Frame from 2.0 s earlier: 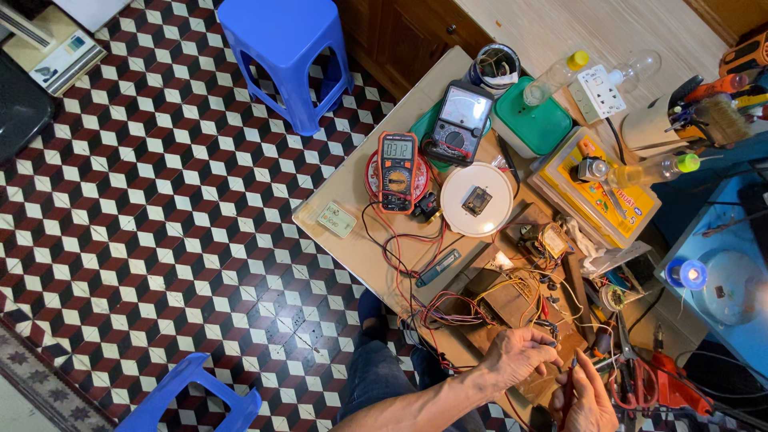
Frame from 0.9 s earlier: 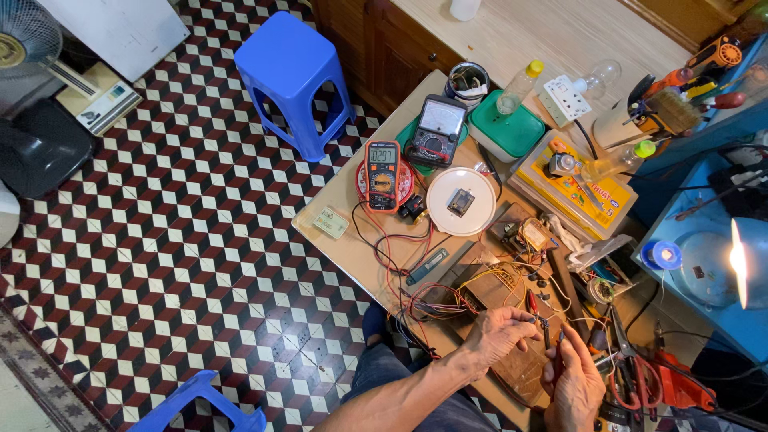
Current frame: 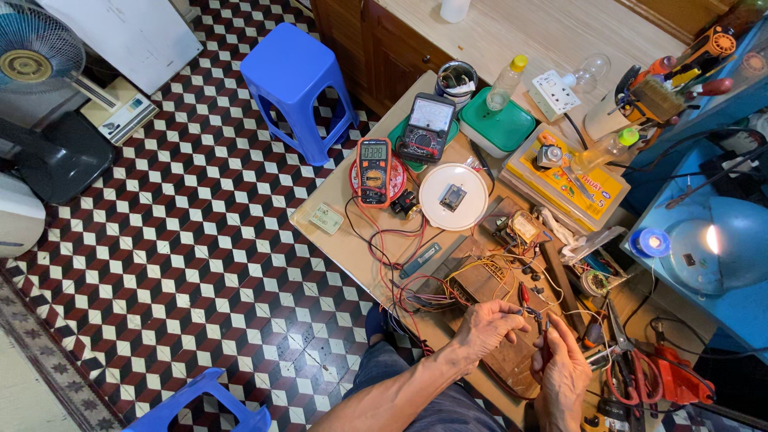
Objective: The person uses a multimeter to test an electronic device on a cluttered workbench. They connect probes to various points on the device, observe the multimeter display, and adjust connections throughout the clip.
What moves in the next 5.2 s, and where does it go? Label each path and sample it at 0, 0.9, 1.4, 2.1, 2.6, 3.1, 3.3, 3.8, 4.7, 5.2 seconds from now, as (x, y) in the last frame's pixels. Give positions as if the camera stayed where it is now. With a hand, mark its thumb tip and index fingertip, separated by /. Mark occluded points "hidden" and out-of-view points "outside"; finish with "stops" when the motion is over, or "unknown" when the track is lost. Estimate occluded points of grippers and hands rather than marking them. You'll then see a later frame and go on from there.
red multimeter probe: (545, 338) (562, 348) (572, 332) (562, 311) (565, 301) (556, 304) (554, 303) stops
black multimeter probe: (509, 313) (512, 317) (515, 317) (496, 315) (505, 312) (506, 307) (505, 308) (502, 313) (486, 324) (481, 323)
yellow transformer wire: (504, 286) (508, 291) (512, 289) (513, 295) (525, 296) (523, 294) (522, 294) (517, 296) (518, 303) (517, 303)
left hand: (521, 318)/(521, 316) (522, 324)/(521, 318) (525, 323)/(524, 318) (504, 318)/(503, 313) (510, 316)/(508, 313) (513, 310)/(512, 308) (513, 313)/(511, 310) (511, 318)/(509, 313) (497, 307)/(497, 304) (490, 310)/(490, 306)
right hand: (554, 331)/(551, 316) (565, 339)/(559, 333) (574, 333)/(568, 327) (567, 315)/(563, 311) (570, 305)/(565, 303) (566, 308)/(561, 308) (565, 306)/(561, 306) (560, 300)/(557, 300) stops

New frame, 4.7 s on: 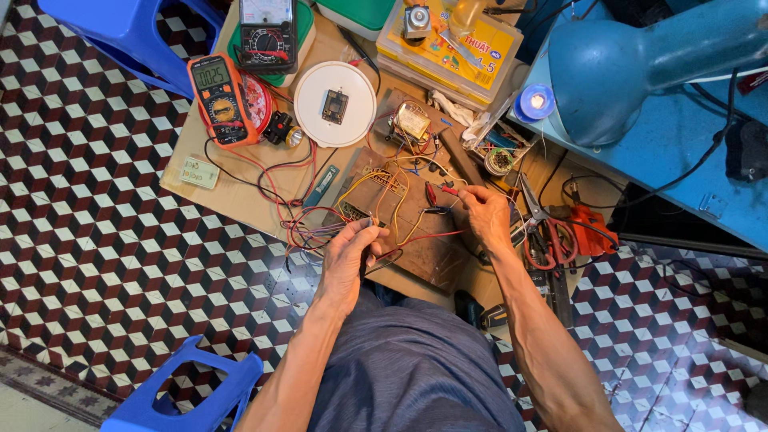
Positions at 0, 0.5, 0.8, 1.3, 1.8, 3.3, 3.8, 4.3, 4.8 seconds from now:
black multimeter probe: (366, 248) (361, 249) (374, 236) (377, 237) (379, 239) (379, 237) (378, 237) (378, 238) (382, 243)
left hand: (371, 229)/(376, 223) (366, 233)/(370, 228) (378, 237)/(381, 232) (383, 240)/(388, 235) (387, 244)/(391, 237) (386, 241)/(390, 236) (384, 241)/(387, 235) (384, 242)/(388, 236) (391, 244)/(394, 240)

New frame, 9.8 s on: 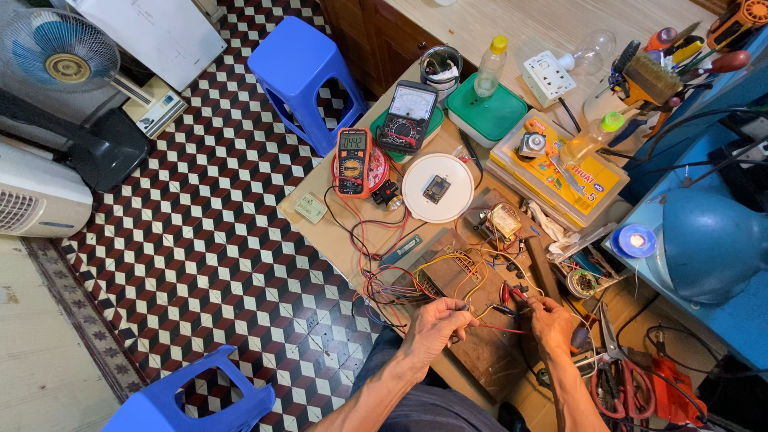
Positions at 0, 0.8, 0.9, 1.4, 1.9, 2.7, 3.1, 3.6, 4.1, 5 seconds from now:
red multimeter probe: (521, 296) (504, 347) (494, 354) (518, 356) (512, 354) (507, 355) (509, 363) (510, 374) stops
black multimeter probe: (460, 310) (451, 313) (450, 312) (447, 312) (444, 311) (439, 314) (438, 308) (447, 337) (511, 366) (521, 377)
left hand: (466, 313)/(467, 311) (464, 325)/(469, 321) (464, 327)/(468, 323) (458, 333)/(461, 325) (451, 333)/(454, 324) (459, 334)/(461, 327) (456, 328)/(460, 322) (472, 332)/(473, 325) (480, 333)/(481, 309) (485, 309)/(476, 295)
right hand: (532, 299)/(532, 303) (507, 363)/(502, 354) (500, 369)/(496, 362) (515, 369)/(520, 373) (514, 370)/(521, 370) (509, 365)/(518, 370) (505, 369)/(515, 372) (448, 362)/(445, 361) (535, 381)/(523, 383) outside

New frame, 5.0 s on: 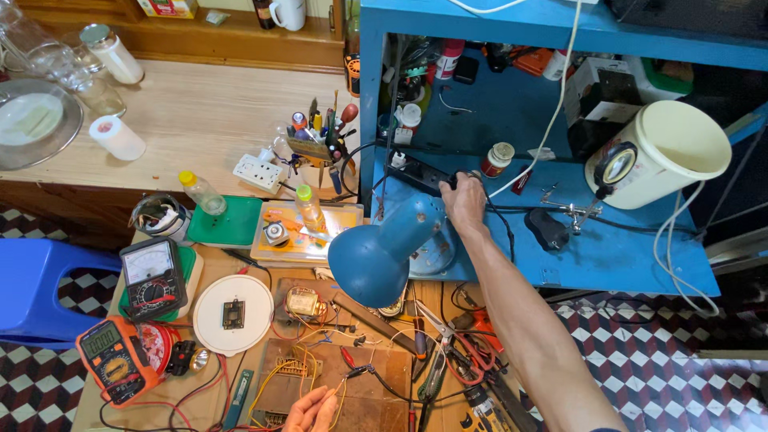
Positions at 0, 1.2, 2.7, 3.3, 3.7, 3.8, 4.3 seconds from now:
yellow transformer wire: (314, 374) (308, 379) (308, 381) (299, 379) (291, 387) (290, 389) (304, 389)
black power plug with cord: (455, 182) (486, 208) (512, 214) (476, 275) (466, 279) (468, 275) (458, 308)
left hand: (331, 399)/(320, 390) (340, 403)/(338, 391) (344, 399)/(338, 388) (323, 410)/(321, 395) (317, 426)/(315, 409) (318, 426)/(316, 409) outside/(334, 414)
right hand: (444, 184)/(458, 177) (483, 210)/(485, 223) (507, 221)/(511, 217) (515, 282)/(501, 281) (502, 304)/(483, 297) (486, 313)/(478, 302) (363, 431)/outside

